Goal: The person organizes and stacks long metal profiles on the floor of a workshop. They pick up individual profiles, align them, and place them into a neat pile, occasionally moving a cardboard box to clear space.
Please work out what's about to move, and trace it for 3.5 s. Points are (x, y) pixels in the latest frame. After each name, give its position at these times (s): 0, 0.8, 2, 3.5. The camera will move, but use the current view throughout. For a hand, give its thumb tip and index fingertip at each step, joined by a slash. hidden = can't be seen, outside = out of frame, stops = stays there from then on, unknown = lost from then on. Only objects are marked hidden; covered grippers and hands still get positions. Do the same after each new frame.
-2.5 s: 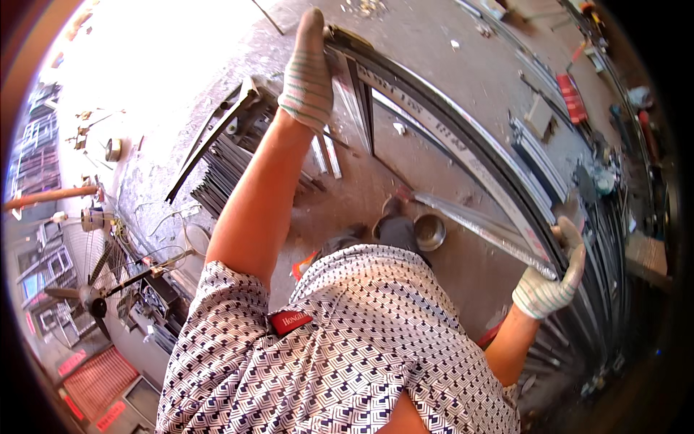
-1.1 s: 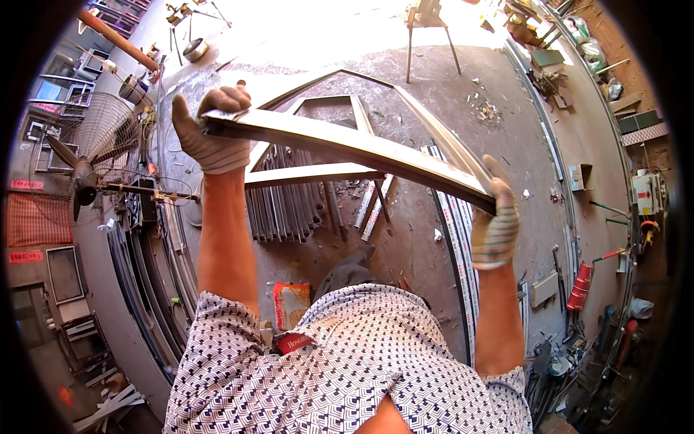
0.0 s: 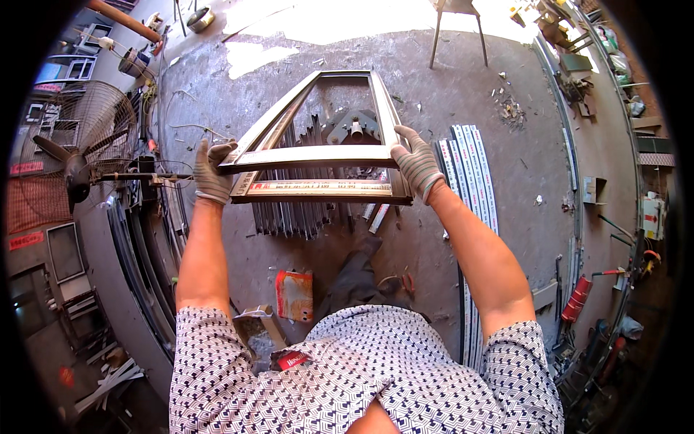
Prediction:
rectangular aluminum window frame: (323, 119) (332, 121) (337, 120) (352, 119)
left hand: (201, 142)/(223, 147) (211, 149)/(228, 155) (317, 139)/(312, 117) (309, 97)/(304, 82)
right hand: (392, 147)/(394, 129) (392, 155)/(391, 131) (397, 88)/(389, 86) (397, 157)/(390, 164)

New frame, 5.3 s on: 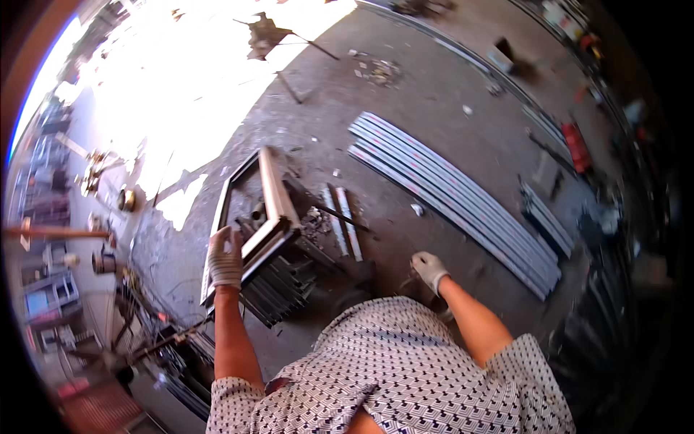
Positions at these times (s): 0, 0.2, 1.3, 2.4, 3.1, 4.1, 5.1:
rectangular aluminum window frame: (249, 212) (293, 201) hidden hidden hidden hidden hidden
left hand: (250, 227)/(246, 225) (274, 209)/(270, 201) unknown
right hand: (423, 266)/(420, 268) (433, 284)/(430, 286) (458, 359)/(451, 360) (421, 353)/(419, 352) (428, 379)/(422, 378) (517, 345)/(512, 343) (520, 336)/(521, 338)

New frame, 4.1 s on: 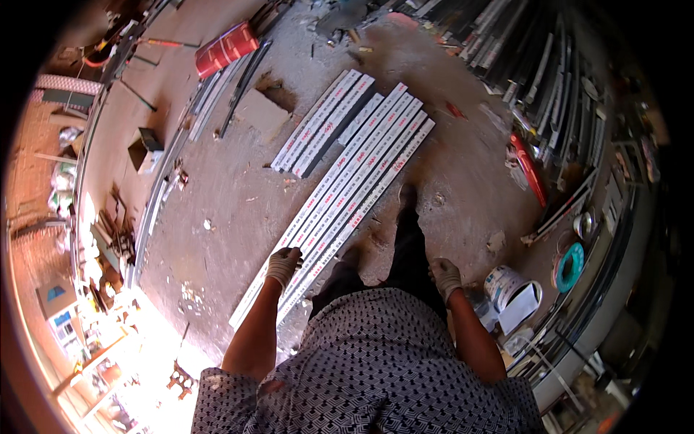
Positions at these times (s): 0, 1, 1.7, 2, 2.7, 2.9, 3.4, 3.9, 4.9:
short metal profile with white film marked 669: (333, 123) (333, 123) (331, 127) (330, 124) (342, 127) (341, 127) (346, 129) (343, 124) (333, 119)
left hand: (298, 248)/(300, 253) (313, 172)/(301, 167) (306, 174)/(298, 163) (303, 174)/(298, 162) (314, 174)/(305, 158) (313, 172)/(304, 157) (314, 174)/(307, 157) (315, 173)/(306, 156) (309, 169)/(298, 152)
right hand: (432, 262)/(430, 261) (427, 231)/(433, 219) (423, 229)/(430, 218) (424, 229)/(431, 218) (426, 228)/(433, 217) (427, 227)/(434, 217) (428, 226)/(434, 215) (427, 224)/(434, 213) (426, 218)/(432, 207)

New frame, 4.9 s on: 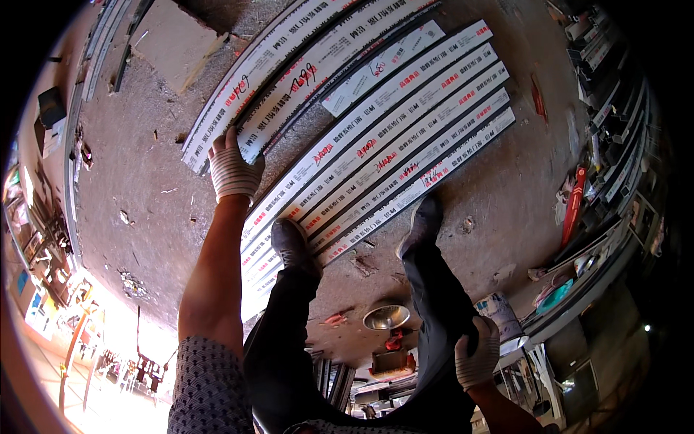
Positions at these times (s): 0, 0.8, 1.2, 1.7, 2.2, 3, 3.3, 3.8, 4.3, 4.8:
short metal profile with white film marked 669: (323, 60) (313, 74) (329, 63) stops
left hand: (257, 159)/(232, 125) (256, 162)/(228, 130) (278, 222)/(264, 205) (380, 285)/(372, 272) (370, 318)/(354, 304) (611, 314)/(600, 315) (621, 271)/(604, 259) (644, 223)/(640, 217) (594, 306)/(594, 298) (556, 359)/(556, 350)
right hand: (464, 339)/(479, 319) (463, 341)/(478, 321) (458, 345)/(472, 328) (443, 335)/(451, 322) (456, 337)/(454, 322) (446, 348)/(437, 344) (495, 367)/(487, 369) (533, 369)/(529, 363) (456, 393)/(458, 389) (425, 403)/(428, 398)

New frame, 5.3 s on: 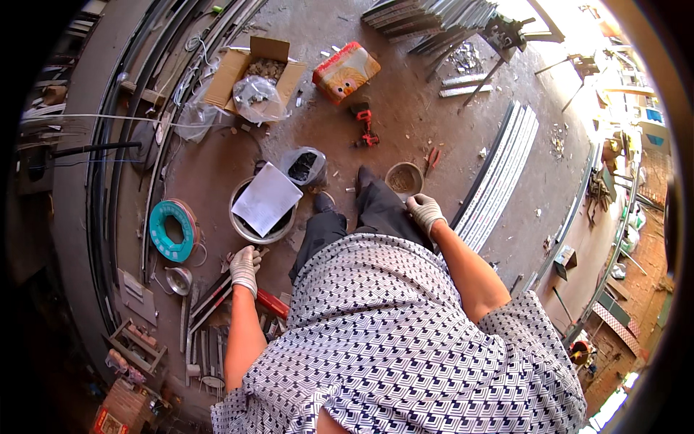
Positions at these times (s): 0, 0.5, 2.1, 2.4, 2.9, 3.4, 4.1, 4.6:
small stool with orange cartoon cushion: (346, 72) (346, 72) (361, 91) (368, 113) (324, 214) (301, 314) (337, 332) (349, 331)
left hand: (250, 247)/(252, 246) (299, 239)/(302, 242) (362, 211)/(361, 210) (358, 218)/(358, 218) (333, 274)/(334, 271) (317, 334)/(320, 317) (359, 337)/(355, 325) (402, 325)/(401, 317)
right hand: (409, 198)/(408, 203) (394, 134)/(393, 140) (378, 86)/(378, 88) (391, 109)/(386, 104) (348, 199)/(342, 191) (303, 300)/(293, 294) (324, 337)/(320, 330) (339, 335)/(331, 332)

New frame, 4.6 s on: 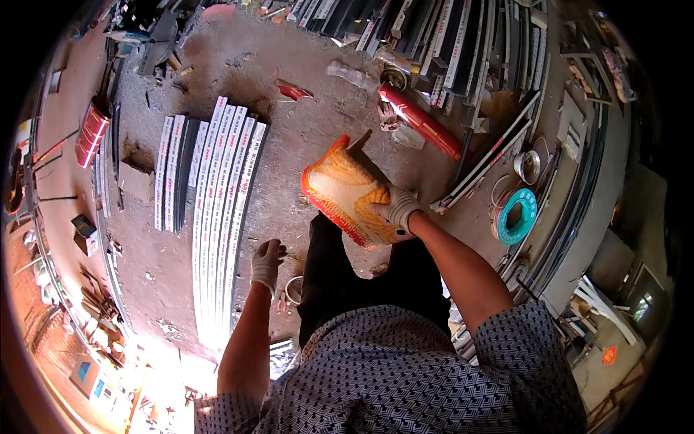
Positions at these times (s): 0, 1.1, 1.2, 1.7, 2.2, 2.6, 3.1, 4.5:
small stool with orange cartoon cushion: (349, 195) (388, 200) (387, 198) (369, 197) (345, 196) (334, 184) (349, 170) hidden
left hand: (278, 239)/(281, 241) (346, 243)/(343, 241) (343, 244)/(339, 241) (330, 231)/(328, 231) (323, 247)/(326, 246) (350, 248)/(356, 247) (388, 225)/(394, 225) (360, 194)/(362, 194)
right hand: (371, 208)/(379, 193) (391, 191)/(382, 191) (389, 190)/(380, 189) (372, 188)/(369, 182) (363, 208)/(367, 200) (339, 172)/(344, 164) (352, 154)/(351, 149) (367, 134)/(372, 134)

